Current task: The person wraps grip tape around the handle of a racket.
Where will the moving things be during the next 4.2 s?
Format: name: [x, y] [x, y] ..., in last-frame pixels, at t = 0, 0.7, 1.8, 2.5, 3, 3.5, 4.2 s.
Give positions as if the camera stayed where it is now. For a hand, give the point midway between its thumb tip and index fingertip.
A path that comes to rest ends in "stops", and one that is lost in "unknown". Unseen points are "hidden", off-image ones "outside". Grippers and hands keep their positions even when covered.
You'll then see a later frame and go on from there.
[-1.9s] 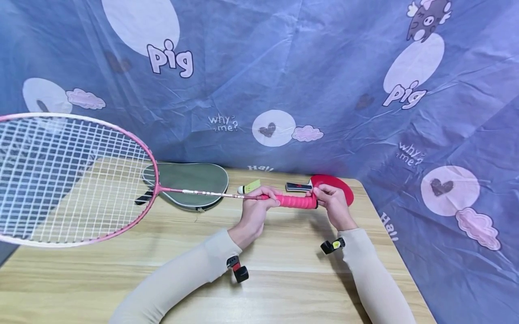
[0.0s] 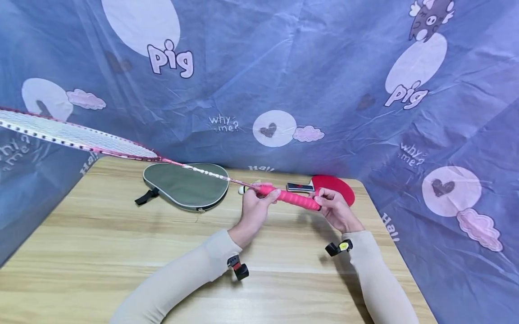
pink badminton racket with red grip: [161, 159] [161, 168] [157, 169] [159, 187] [158, 193] [157, 192] [161, 203]
right hand: [323, 200] [326, 196] [320, 197] [323, 190] [319, 188] [322, 188] [324, 187]

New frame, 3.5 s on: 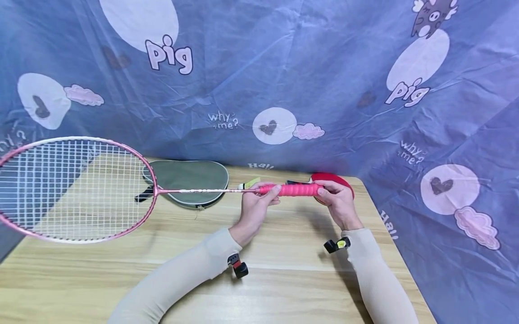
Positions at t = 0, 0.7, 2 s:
pink badminton racket with red grip: [157, 191] [160, 202] [162, 221]
left hand: [283, 186] [287, 193] [277, 218]
right hand: [323, 186] [325, 185] [319, 218]

